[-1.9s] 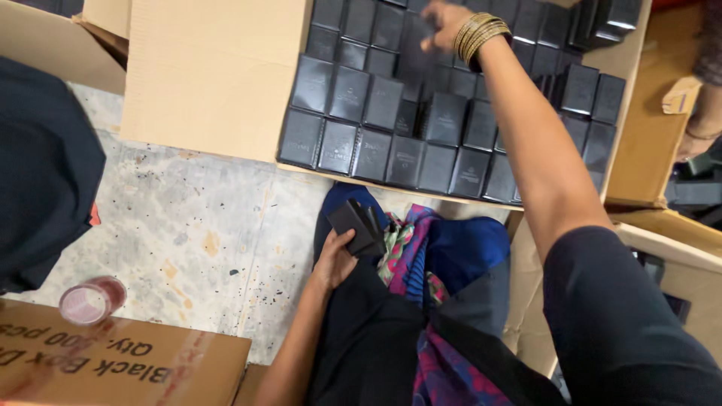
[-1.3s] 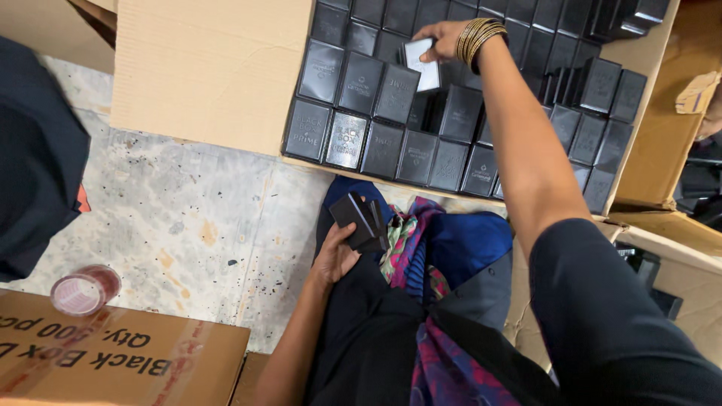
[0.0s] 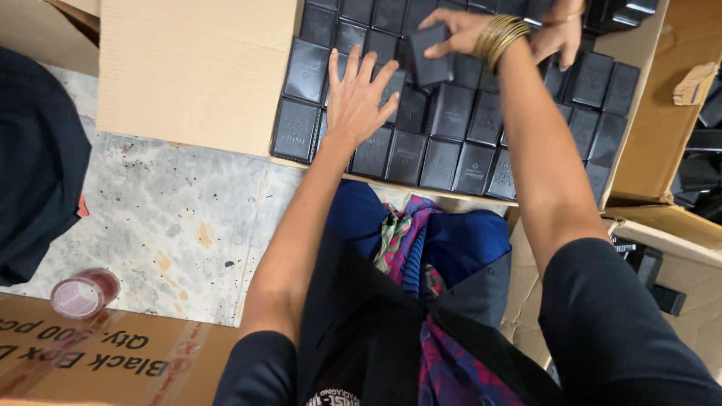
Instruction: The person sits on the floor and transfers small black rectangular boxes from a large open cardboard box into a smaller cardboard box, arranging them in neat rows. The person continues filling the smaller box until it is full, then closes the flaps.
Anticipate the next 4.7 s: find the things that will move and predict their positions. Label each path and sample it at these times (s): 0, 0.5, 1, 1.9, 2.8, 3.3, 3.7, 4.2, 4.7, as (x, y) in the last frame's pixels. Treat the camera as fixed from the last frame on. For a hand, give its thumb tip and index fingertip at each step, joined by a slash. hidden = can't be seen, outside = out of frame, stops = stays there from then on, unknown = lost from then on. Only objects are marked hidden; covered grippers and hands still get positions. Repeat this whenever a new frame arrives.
stack of small black boxes: (430, 54) (441, 54) (451, 39) (432, 58) (431, 90) hidden hidden hidden hidden
stack of small black boxes: hidden hidden hidden hidden hidden hidden hidden (686, 274) (468, 77)
left hand: (398, 93)/(395, 59) (399, 93)/(397, 58) (402, 92)/(401, 58) (407, 92)/(406, 56) (404, 78)/(394, 38) (417, 102)/(413, 68) (402, 219)/(394, 199) (435, 246)/(431, 228) (412, 234)/(409, 218)
right hand: (418, 57)/(415, 25) (435, 53)/(430, 30) (445, 38)/(445, 24) (437, 50)/(437, 43) (425, 81)/(418, 48) (506, 150)/(523, 122) (677, 281)/(681, 278) (686, 268)/(714, 282) (489, 68)/(500, 59)

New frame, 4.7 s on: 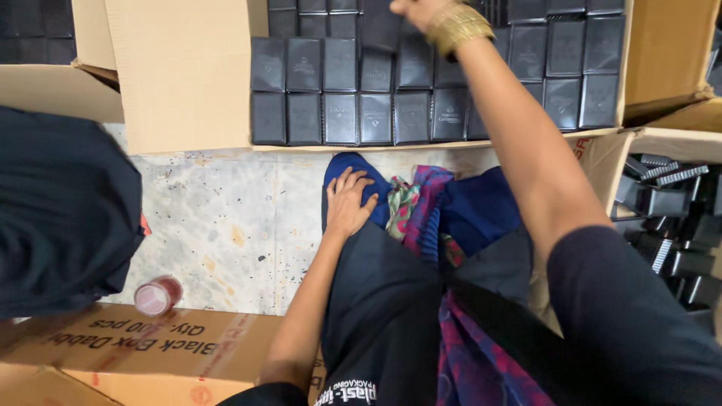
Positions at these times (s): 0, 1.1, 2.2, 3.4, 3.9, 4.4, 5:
stack of small black boxes: hidden hidden hidden (504, 265) (506, 258) (498, 253) (491, 250)
left hand: (376, 197)/(372, 183) (444, 203)/(452, 192) (489, 229)/(495, 224) (526, 285)/(509, 261) (523, 250)/(524, 242) (501, 240)/(503, 231) (492, 237)/(496, 226)
right hand: (394, 11)/outside (642, 317)/(664, 346) (624, 306)/(637, 298) (559, 261)/(591, 251) (557, 269)/(589, 266) (527, 290)/(550, 285) (554, 279)/(590, 260)

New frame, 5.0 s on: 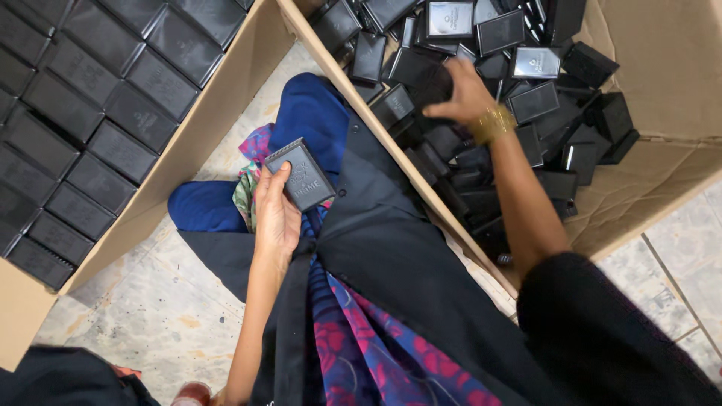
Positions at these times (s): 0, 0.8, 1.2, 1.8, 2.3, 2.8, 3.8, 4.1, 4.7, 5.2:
stack of small black boxes: (300, 175) (292, 173) (287, 174) (291, 173) (299, 162) (335, 169) (131, 101) outside outside hidden
bunch of small black boxes: hidden (404, 80) (403, 68) (408, 66) (414, 69) (321, 139) hidden hidden hidden hidden
left hand: (285, 166)/(284, 152) (276, 166)/(274, 152) (272, 167)/(270, 153) (276, 166)/(273, 152) (264, 155)/(277, 139) (272, 138)/(317, 120) (196, 227)/(172, 257) (173, 274)/(145, 298) (167, 274)/(143, 291) (173, 293)/(147, 306)
right hand: (427, 117)/(444, 67) (405, 106)/(408, 56) (405, 99)/(413, 47) (401, 94)/(425, 43) (412, 89)/(445, 37) (352, 215)/(341, 119) (168, 148)/(94, 35) outside outside (173, 246)/(141, 228)

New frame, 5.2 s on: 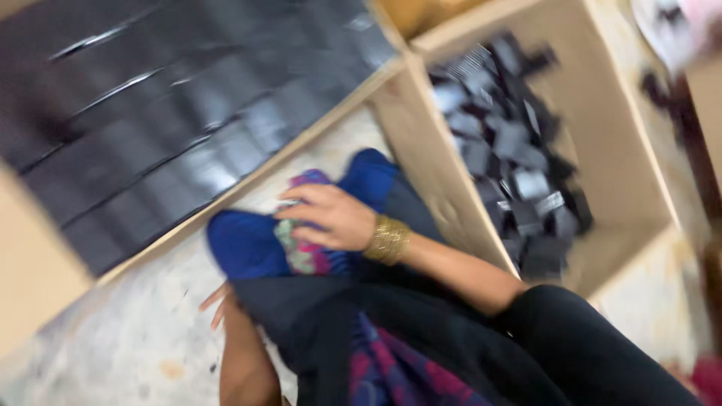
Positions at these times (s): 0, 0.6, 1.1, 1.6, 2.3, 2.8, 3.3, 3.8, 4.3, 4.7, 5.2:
stack of small black boxes: hidden hidden hidden hidden (426, 184) (407, 196) (370, 202) (387, 200) (451, 207) (415, 223) (425, 223)
bunch of small black boxes: hidden hidden hidden hidden hidden (496, 187) (499, 181) (480, 190) (469, 184) hidden hidden
left hand: (203, 313)/(173, 324) (206, 260)/(159, 266) (216, 244)/(179, 232) (334, 182)/(326, 159) (438, 187)/(424, 160) (412, 183)/(408, 169) (368, 192)/(367, 187) (379, 186)/(377, 176) (418, 187)/(419, 163) (385, 191)/(415, 184) (414, 213)/(414, 187)
right hand: (298, 232)/(282, 209) (522, 197)/(546, 209) (550, 199)/(565, 213) (498, 193)/(529, 190) (466, 195)/(472, 160) (422, 181)/(434, 162) (499, 185)/(505, 183) (479, 197)/(493, 189) (464, 233)/(490, 169) (458, 203)/(485, 189) (497, 181)/(494, 180)

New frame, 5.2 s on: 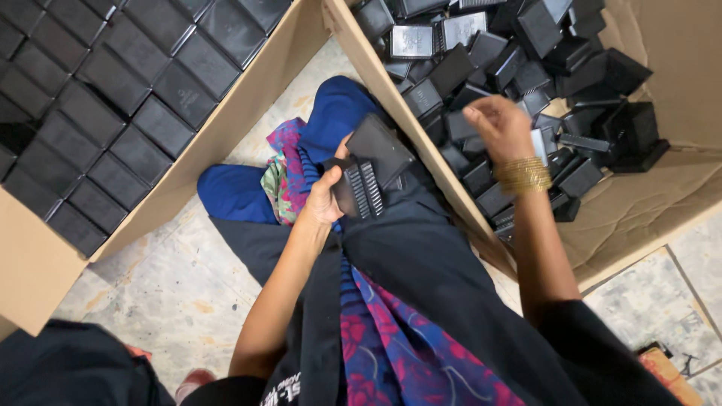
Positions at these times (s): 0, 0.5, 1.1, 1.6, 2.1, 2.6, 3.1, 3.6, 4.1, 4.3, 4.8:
stack of small black boxes: (365, 175) (377, 189) (366, 189) (353, 199) (343, 182) (226, 219) (167, 244) outside outside outside hidden
stack of small black boxes: hidden hidden (472, 117) (404, 161) (395, 161) (205, 107) (57, 88) hidden hidden hidden hidden
left hand: (338, 170)/(360, 132) (358, 206)/(375, 145) (353, 213)/(369, 147) (357, 212)/(354, 151) (350, 178)/(331, 138) (225, 220)/(202, 192) (149, 256)/(154, 229) outside outside outside (208, 212)/(177, 210)
right hand: (470, 108)/(471, 106) (436, 140)/(439, 112) (463, 124)/(474, 103) (394, 184)/(403, 133) (393, 161)/(386, 145) (206, 108)/(182, 80) (54, 102)/(64, 71) outside outside/(26, 73) outside (441, 49)/(434, 35)

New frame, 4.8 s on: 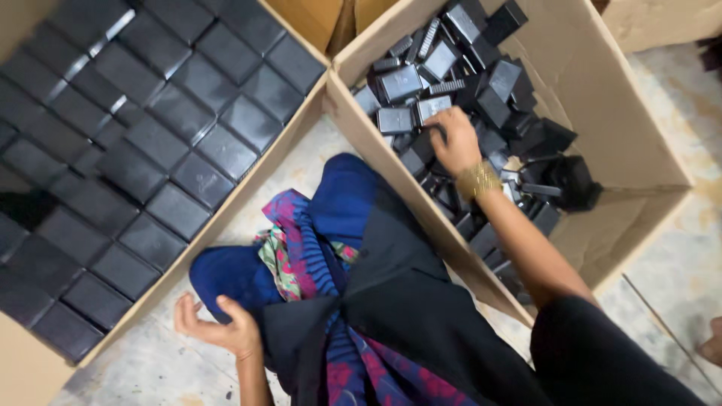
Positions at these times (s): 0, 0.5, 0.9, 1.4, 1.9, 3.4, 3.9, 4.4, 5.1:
stack of small black boxes: hidden hidden (405, 137) (365, 216) (360, 253) (339, 241) (333, 241) (332, 247) (329, 238)
bunch of small black boxes: hidden hidden hidden hidden hidden hidden (433, 164) (406, 161) (400, 164)
left hand: (216, 295)/(181, 298) (262, 249)/(231, 236) (341, 201)/(340, 179) (361, 201)/(348, 176) (347, 238)/(354, 213) (326, 242)/(323, 205) (322, 240)/(319, 208) (321, 246)/(317, 213) (315, 234)/(318, 211)
right hand: (430, 127)/(423, 118) (380, 111)/(396, 79) (398, 149)/(413, 115) (399, 139)/(397, 135) (376, 129)/(376, 105) (421, 199)/(395, 156) (437, 192)/(440, 151) (417, 184)/(421, 140) (395, 184)/(414, 143)

